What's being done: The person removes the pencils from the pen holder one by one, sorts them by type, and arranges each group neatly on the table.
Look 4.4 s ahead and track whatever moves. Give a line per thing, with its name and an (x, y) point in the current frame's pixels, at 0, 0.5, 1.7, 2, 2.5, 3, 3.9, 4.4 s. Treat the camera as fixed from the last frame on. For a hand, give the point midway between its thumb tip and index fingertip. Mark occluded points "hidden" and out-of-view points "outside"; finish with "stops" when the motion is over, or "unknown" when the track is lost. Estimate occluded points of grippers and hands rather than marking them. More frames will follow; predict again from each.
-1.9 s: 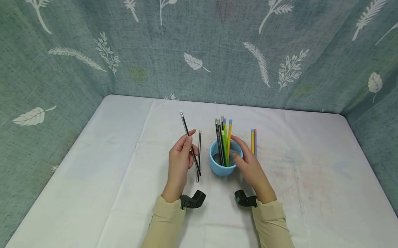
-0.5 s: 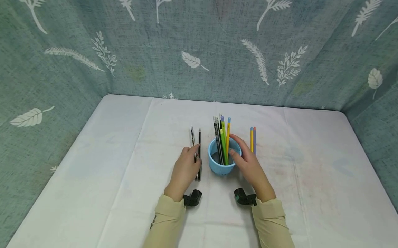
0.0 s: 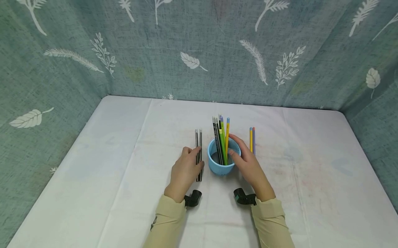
black striped pencil: (197, 155) (197, 155) (198, 143) stops
yellow pencil with blue cap: (228, 140) (228, 140) (228, 140) (228, 140) (228, 140) (228, 140) (238, 141) (253, 138)
left hand: (194, 154) (195, 152) (204, 148) (206, 150) (214, 151) (216, 151) (219, 155) (220, 155)

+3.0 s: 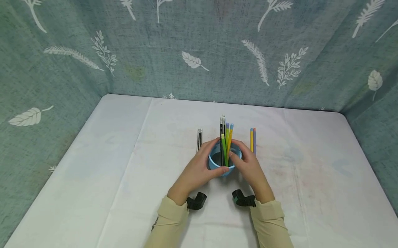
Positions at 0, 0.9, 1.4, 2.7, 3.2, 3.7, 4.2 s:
yellow pencil with blue cap: (229, 143) (240, 142) (255, 139) (282, 140) (279, 140) (273, 139) (267, 147)
right hand: (220, 144) (227, 144) (239, 139) (268, 134) (267, 133) (263, 135) (256, 139)

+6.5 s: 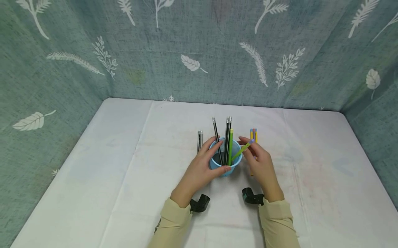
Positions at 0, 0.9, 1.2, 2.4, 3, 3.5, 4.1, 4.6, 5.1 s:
black striped pencil: (218, 141) (214, 139) (205, 138) (192, 138) (189, 140) (194, 147) (190, 144) (194, 148) (193, 151)
lime green pencil with purple cap: (243, 150) (230, 159) (222, 164) stops
left hand: (219, 153) (214, 147) (202, 141) (182, 133) (181, 133) (187, 138) (183, 143) (188, 148) (189, 151)
right hand: (233, 141) (227, 144) (227, 145) (228, 145) (228, 145) (228, 145) (228, 143) (228, 142) (224, 139)

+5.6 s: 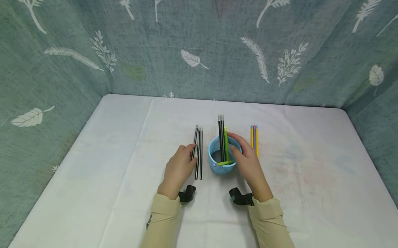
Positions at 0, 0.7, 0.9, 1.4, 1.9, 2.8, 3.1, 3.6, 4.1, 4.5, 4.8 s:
black striped pencil: (194, 150) (197, 152) (199, 142) stops
green pen with yellow end: (226, 144) (226, 144) (226, 144) (226, 144) (225, 149) (234, 145) (240, 143) (263, 135) (272, 132) stops
left hand: (189, 150) (193, 151) (200, 151) (214, 150) (219, 153) (218, 149) stops
right hand: (221, 138) (221, 139) (221, 140) (218, 143) (214, 149) (223, 143) (230, 139) (255, 131) (264, 127) (266, 128) (261, 129)

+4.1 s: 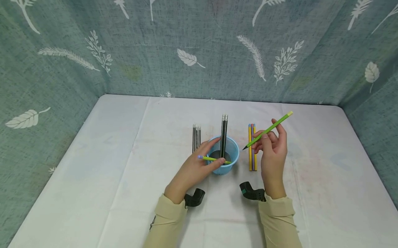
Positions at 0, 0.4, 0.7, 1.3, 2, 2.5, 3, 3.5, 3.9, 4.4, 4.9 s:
green pen with yellow end: (267, 131) (270, 131) (267, 131) (265, 138) (269, 142) (269, 144) (265, 146) (262, 148) stops
right hand: (261, 126) (262, 127) (258, 128) (258, 133) (262, 138) (263, 140) (258, 142) (254, 143) (254, 144) (253, 142) (250, 138)

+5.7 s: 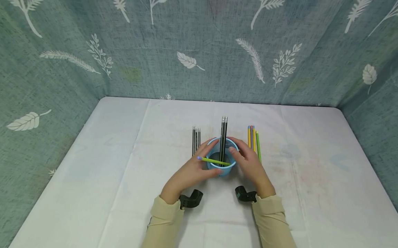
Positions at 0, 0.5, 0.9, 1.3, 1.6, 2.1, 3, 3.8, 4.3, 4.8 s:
black striped pencil: (222, 141) (222, 141) (222, 141) (222, 141) (222, 141) (214, 143) (205, 143) (192, 140) (176, 135) (170, 135)
lime green pencil with purple cap: (214, 161) (214, 161) (212, 157) (214, 151) (216, 152) (218, 144) stops
left hand: (213, 154) (207, 148) (207, 144) (205, 142) (205, 142) (207, 143) (198, 140) (184, 133) (167, 130) (165, 129)
right hand: (221, 142) (219, 144) (219, 143) (219, 143) (212, 146) (209, 149) (209, 150) (210, 156) (208, 155) (212, 151)

